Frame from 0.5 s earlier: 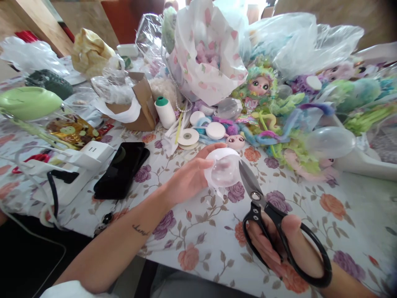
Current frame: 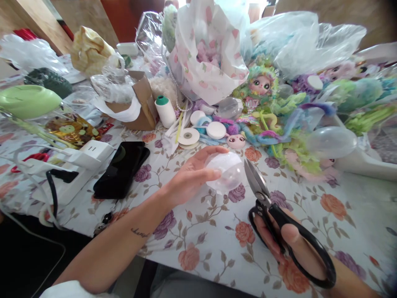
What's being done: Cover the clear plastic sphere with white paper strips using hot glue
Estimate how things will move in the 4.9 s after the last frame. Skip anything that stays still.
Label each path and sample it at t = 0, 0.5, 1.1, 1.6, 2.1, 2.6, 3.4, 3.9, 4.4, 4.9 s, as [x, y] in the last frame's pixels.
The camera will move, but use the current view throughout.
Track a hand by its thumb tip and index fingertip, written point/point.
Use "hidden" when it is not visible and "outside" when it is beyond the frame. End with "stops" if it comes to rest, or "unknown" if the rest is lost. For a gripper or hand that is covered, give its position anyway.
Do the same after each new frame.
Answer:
clear plastic sphere with white strips: [225, 172] [222, 172] [217, 170] [216, 167] stops
black-handled scissors: [270, 212] [269, 207] [259, 206] [259, 209] [263, 214] [258, 207] [257, 207] [256, 206] [258, 206] [259, 206]
left hand: [222, 172]/[227, 152] [223, 175]/[224, 154] [217, 160]/[221, 149] [220, 159]/[225, 144] [224, 171]/[221, 148] [222, 172]/[218, 149] [223, 174]/[216, 149] [224, 175]/[216, 151] stops
right hand: [289, 226]/[263, 241] [259, 209]/[280, 225] [264, 209]/[272, 224] [253, 218]/[272, 231] [249, 234]/[275, 235] [253, 214]/[273, 229] [263, 214]/[270, 229] [264, 212]/[270, 227] [265, 213]/[271, 227] [266, 212]/[274, 228]

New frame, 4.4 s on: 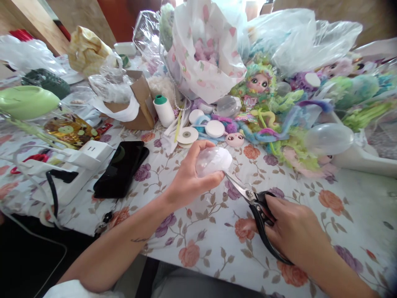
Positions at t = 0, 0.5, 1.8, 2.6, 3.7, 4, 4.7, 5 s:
right hand: [263, 209]/[270, 222] [264, 208]/[272, 224] [262, 205]/[271, 221] [265, 208]/[270, 221] [268, 206]/[273, 219] [271, 208]/[273, 220] [265, 203]/[272, 216] [266, 203]/[273, 216]

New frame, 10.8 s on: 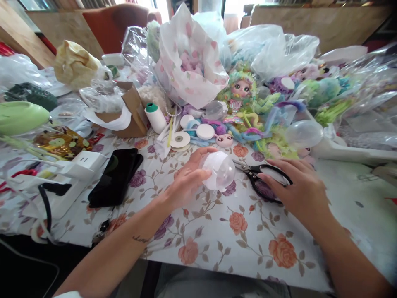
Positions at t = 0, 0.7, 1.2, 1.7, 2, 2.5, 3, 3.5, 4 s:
clear plastic sphere with white strips: [218, 171] [223, 171] [216, 160] [211, 157] [205, 150] [208, 152] [210, 155] stops
white hot glue gun: hidden outside outside [354, 191] [282, 178] [267, 189] [265, 190] stops
left hand: [212, 172]/[216, 152] [229, 182]/[223, 152] [224, 171]/[213, 142] [218, 174]/[206, 142] [210, 167]/[199, 134] [215, 170]/[203, 135] [216, 172]/[208, 137] stops
right hand: [261, 174]/[265, 163] [268, 183]/[268, 165] outside unknown

